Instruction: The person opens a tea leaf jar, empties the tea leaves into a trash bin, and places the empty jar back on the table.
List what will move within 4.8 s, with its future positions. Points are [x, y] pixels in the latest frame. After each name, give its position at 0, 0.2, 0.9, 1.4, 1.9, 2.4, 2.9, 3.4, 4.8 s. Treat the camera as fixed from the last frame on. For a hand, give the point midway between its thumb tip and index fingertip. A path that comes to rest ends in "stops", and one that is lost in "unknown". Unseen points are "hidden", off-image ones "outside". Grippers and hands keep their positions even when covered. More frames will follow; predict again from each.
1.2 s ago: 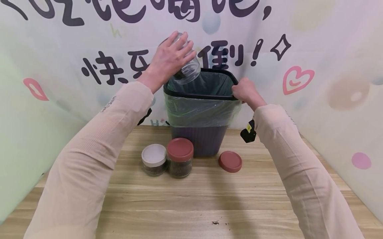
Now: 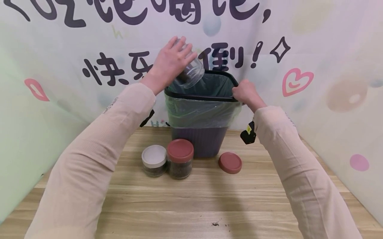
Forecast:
left hand: [184, 59] [179, 62] [175, 67] [176, 59] [185, 52] [191, 57] [194, 64] [192, 63] [188, 58]

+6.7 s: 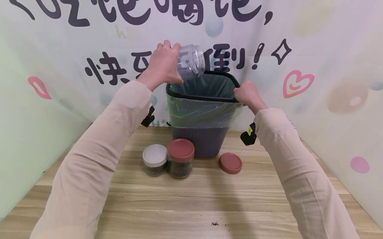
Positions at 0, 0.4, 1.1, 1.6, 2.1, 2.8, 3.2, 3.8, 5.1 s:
clear plastic jar: [185, 63] [182, 55] [163, 45] [151, 74] [175, 125] [205, 158] [215, 168] [216, 169] [214, 162]
left hand: [180, 63] [179, 58] [164, 48] [157, 78] [178, 128] [205, 165] [214, 174] [212, 173] [209, 165]
right hand: [238, 92] [239, 91] [238, 89] [248, 96] [227, 133] [208, 161] [214, 170] [214, 172] [215, 164]

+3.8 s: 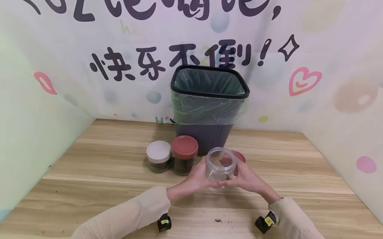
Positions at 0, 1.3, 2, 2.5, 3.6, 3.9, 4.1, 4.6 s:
clear plastic jar: [220, 166] [218, 159] stops
clear plastic jar with tea leaves: [184, 163] [184, 163] [184, 163] [184, 163] [185, 163] [184, 164] [184, 165] [185, 172]
red jar lid: [185, 146] [185, 146] [185, 146] [185, 146] [185, 146] [185, 147] [185, 148] [185, 156]
left hand: [216, 170] [213, 162] [210, 169] [197, 181] [179, 167] stops
right hand: [218, 169] [219, 162] [223, 159] [214, 177] [189, 153] [187, 153] [187, 156] [191, 166]

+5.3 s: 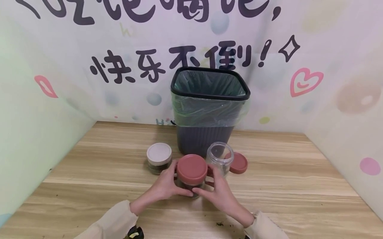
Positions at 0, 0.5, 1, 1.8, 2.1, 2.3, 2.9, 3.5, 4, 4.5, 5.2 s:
clear plastic jar with tea leaves: [191, 185] [196, 188] [199, 190] stops
red jar lid: [192, 168] [197, 172] [200, 175] stops
left hand: [188, 176] [195, 179] [199, 181] stops

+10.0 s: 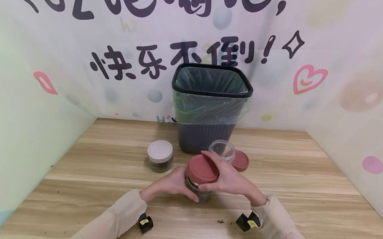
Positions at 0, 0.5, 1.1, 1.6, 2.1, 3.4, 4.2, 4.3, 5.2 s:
clear plastic jar with tea leaves: [200, 187] [200, 183] [201, 182] [201, 182] [201, 182] [201, 182] [201, 182] [201, 182] [205, 165]
red jar lid: [203, 169] [218, 161] [252, 162] [246, 178] [241, 174] stops
red jar lid: [239, 160] [239, 160] [239, 160] [239, 160] [236, 155] [236, 152] stops
left hand: [201, 181] [200, 180] [199, 181] [199, 180] [199, 181] [199, 181] [199, 182] [199, 181] [201, 169]
right hand: [199, 168] [214, 160] [249, 162] [243, 180] [240, 177] [230, 179] [203, 177] [203, 177] [206, 165]

